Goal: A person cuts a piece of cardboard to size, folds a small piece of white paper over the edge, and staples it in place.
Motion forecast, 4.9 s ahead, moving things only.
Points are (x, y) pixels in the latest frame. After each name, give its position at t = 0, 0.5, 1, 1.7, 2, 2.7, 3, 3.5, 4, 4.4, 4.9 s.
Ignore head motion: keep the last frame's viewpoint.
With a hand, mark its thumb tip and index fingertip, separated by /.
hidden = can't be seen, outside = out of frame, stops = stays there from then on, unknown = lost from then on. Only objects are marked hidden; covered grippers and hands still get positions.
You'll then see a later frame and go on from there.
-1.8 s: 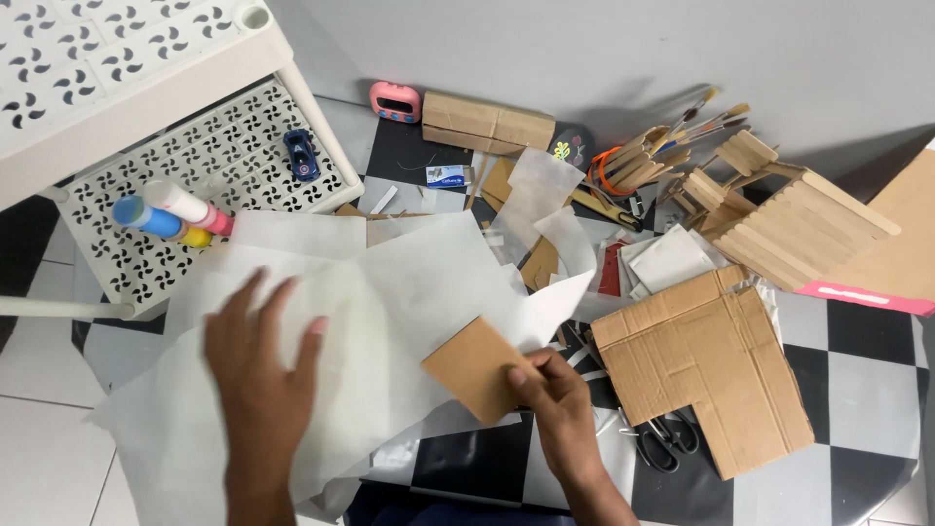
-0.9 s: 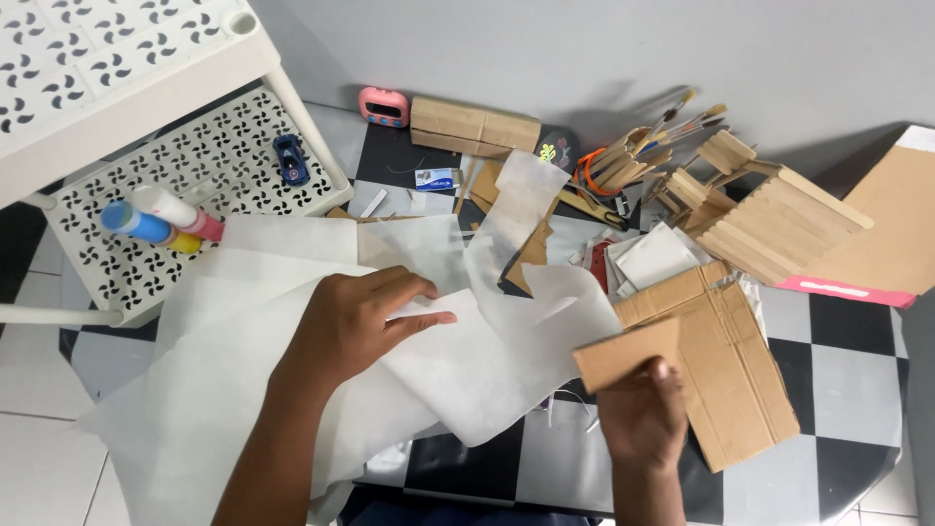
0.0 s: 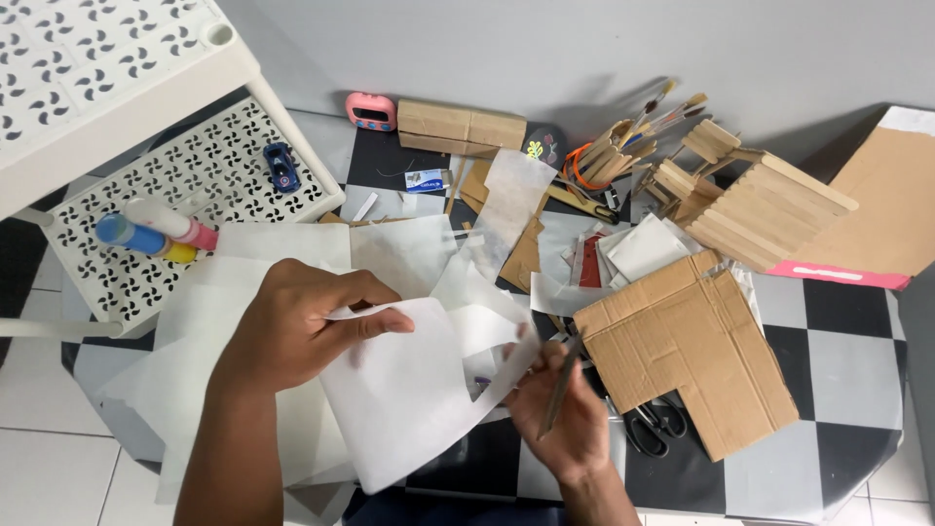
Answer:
small cardboard square: (561, 386) (711, 353) (611, 332) (509, 312) (510, 308) (555, 296) (541, 293) (501, 311) (484, 293) (500, 308) (493, 313)
translucent white paper sheet with a narrow tail: (373, 373) (416, 353) (415, 355) (402, 358) (401, 358) (388, 334) (376, 326) (391, 359) (386, 352) (389, 367) (385, 366)
left hand: (404, 322)/(392, 312) (472, 279)/(461, 270) (498, 286)/(499, 292) (499, 298)/(478, 305) (500, 294)/(462, 297) (400, 321)/(406, 280) (369, 293)/(366, 276) (496, 312)/(500, 277) (463, 286)/(464, 269) (481, 300)/(495, 272) (484, 305)/(474, 303)
right hand: (575, 368)/(562, 366) (752, 377)/(745, 376) (633, 369)/(635, 362) (545, 336)/(557, 321) (545, 333)/(555, 316) (579, 310)/(582, 300) (563, 311)/(569, 302) (530, 326)/(532, 316) (609, 336)/(609, 313) (528, 346)/(541, 301) (521, 328)/(527, 311)

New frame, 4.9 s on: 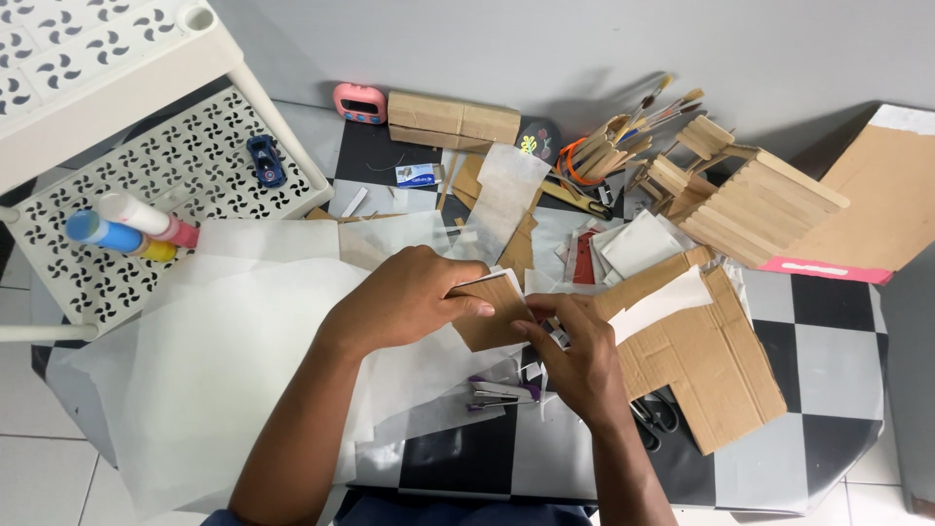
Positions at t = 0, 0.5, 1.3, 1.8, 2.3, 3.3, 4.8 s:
small cardboard square: (489, 310) (491, 313) (494, 305) (495, 305) (495, 303) (494, 306) (524, 318)
translucent white paper sheet with a narrow tail: (380, 365) (380, 364) (379, 365) (378, 366) (379, 366) (377, 370) (326, 338)
left hand: (480, 302)/(470, 300) (483, 312)/(444, 317) (460, 294)/(447, 308) (463, 298)/(440, 311) (460, 298)/(441, 308) (454, 303)/(446, 308) (486, 337)/(490, 332)
right hand: (518, 325)/(524, 307) (522, 327)/(529, 313) (526, 320)/(539, 306) (532, 318)/(540, 308) (531, 326)/(542, 308) (541, 329)/(548, 306) (532, 306)/(524, 316)

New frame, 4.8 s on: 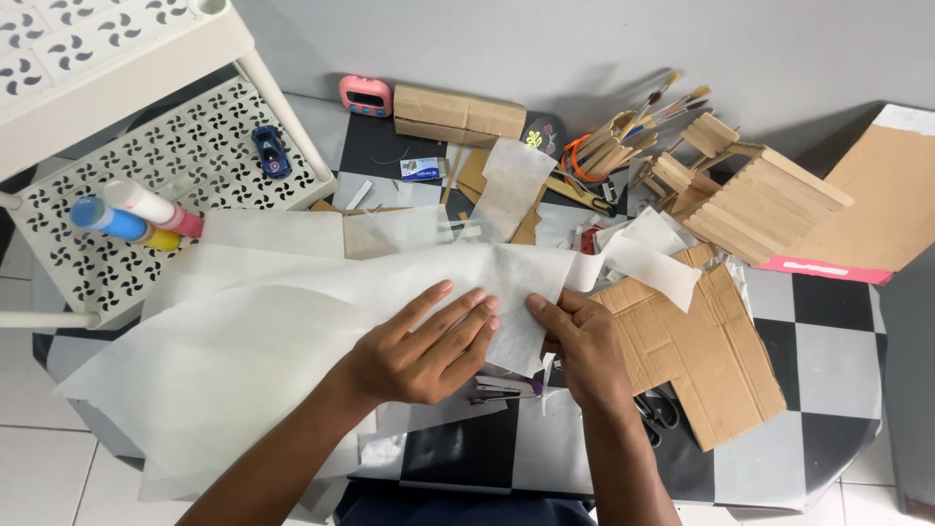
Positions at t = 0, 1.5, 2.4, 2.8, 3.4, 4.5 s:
small cardboard square: (526, 310) (509, 290) (505, 307) stops
translucent white paper sheet with a narrow tail: (329, 329) (365, 377) (366, 393) stops
left hand: (489, 327)/(493, 323) (445, 268)/(474, 260) (467, 322)/(475, 306) (462, 320)/(470, 311) (461, 311)/(467, 311) (459, 311)/(466, 319)
right hand: (534, 298)/(525, 309) (542, 327)/(517, 314) (511, 326)/(532, 285) (524, 317)/(536, 313) (529, 317)/(535, 311) (533, 323)/(538, 321)

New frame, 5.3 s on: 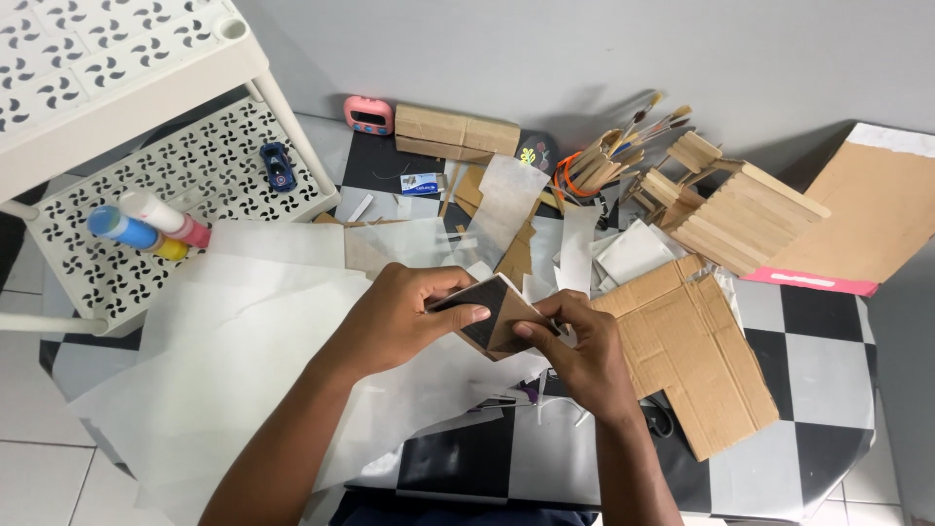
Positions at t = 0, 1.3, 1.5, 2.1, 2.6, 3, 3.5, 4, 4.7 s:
small cardboard square: (495, 316) (506, 314) (503, 310) (495, 322) (488, 322) (470, 317) (477, 301) (486, 289) (494, 302)
translucent white paper sheet with a narrow tail: (365, 389) (316, 349) (318, 342) (335, 330) (334, 328) (338, 326) (336, 324) (343, 322) (348, 336)
small purple stapler: (510, 396) (510, 396) (510, 396) (510, 396) (510, 396) (496, 391) (519, 378) (502, 366) (514, 369)
left hand: (471, 311)/(478, 313) (494, 337)/(508, 328) (485, 364)/(483, 357) (474, 340)/(459, 320) (470, 333)/(449, 314) (450, 330)/(428, 304) (458, 320)/(436, 304) (468, 310)/(439, 283) (476, 325)/(461, 315)
right hand: (520, 329)/(523, 325) (518, 313)/(508, 336) (517, 312)/(503, 326) (514, 318)/(502, 332) (531, 317)/(507, 339) (474, 412)/(494, 388) (493, 387)/(511, 376) (519, 352)/(484, 362) (529, 355)/(513, 351)

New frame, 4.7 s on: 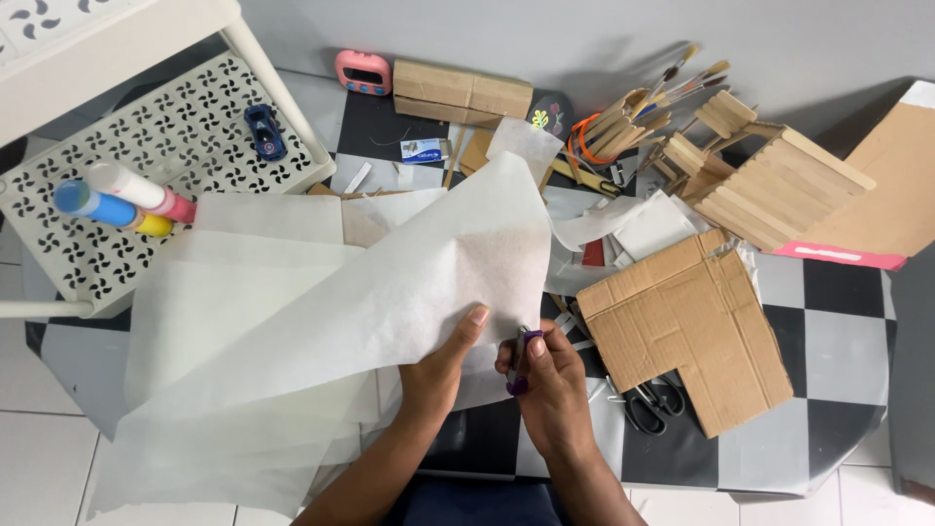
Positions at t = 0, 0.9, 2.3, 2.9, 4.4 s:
small purple stapler: (522, 359) (560, 332) (520, 362) (529, 368) (511, 369)
left hand: (481, 309)/(464, 298) (483, 314)/(455, 287) (472, 316)/(437, 290) (477, 321)/(443, 294) (478, 319)/(471, 337)
right hand: (537, 340)/(519, 334) (530, 321)/(547, 326) (524, 342)/(508, 344) (536, 349)/(519, 343) (510, 358)/(501, 352)

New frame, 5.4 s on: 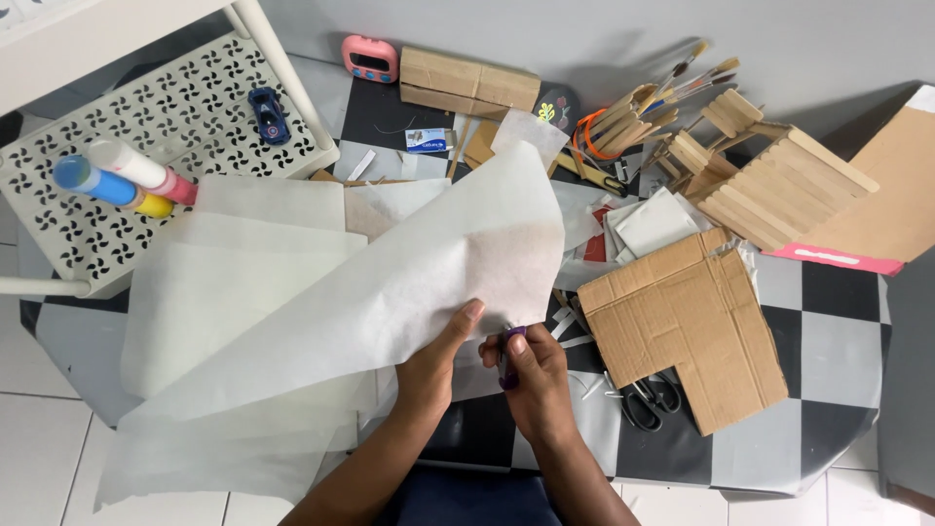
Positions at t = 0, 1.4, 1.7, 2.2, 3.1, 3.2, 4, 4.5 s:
small cardboard square: (511, 276) (497, 284) (506, 323) (477, 310) (473, 322) (472, 323) (473, 328) (423, 283)
translucent white paper sheet with a narrow tail: (351, 321) (340, 313) (345, 315) (332, 309) (333, 318) (332, 319) (334, 325) (307, 295)
small purple stapler: (511, 355) (541, 350) (572, 331) (540, 339) (508, 353) (508, 354) (503, 353) (510, 353)
left hand: (480, 308)/(472, 314) (464, 301)/(448, 285) (475, 339)/(451, 316) (487, 341)/(475, 325) (481, 350)/(471, 359) (480, 350)/(471, 355) (479, 347)/(465, 370) (429, 307)/(426, 282)
right hand: (513, 343)/(498, 347) (523, 345)/(521, 335) (515, 317)/(533, 301) (519, 337)/(506, 326) (513, 358)/(497, 350) (513, 358)/(496, 350) (503, 354)/(502, 354) (492, 358)/(505, 322)

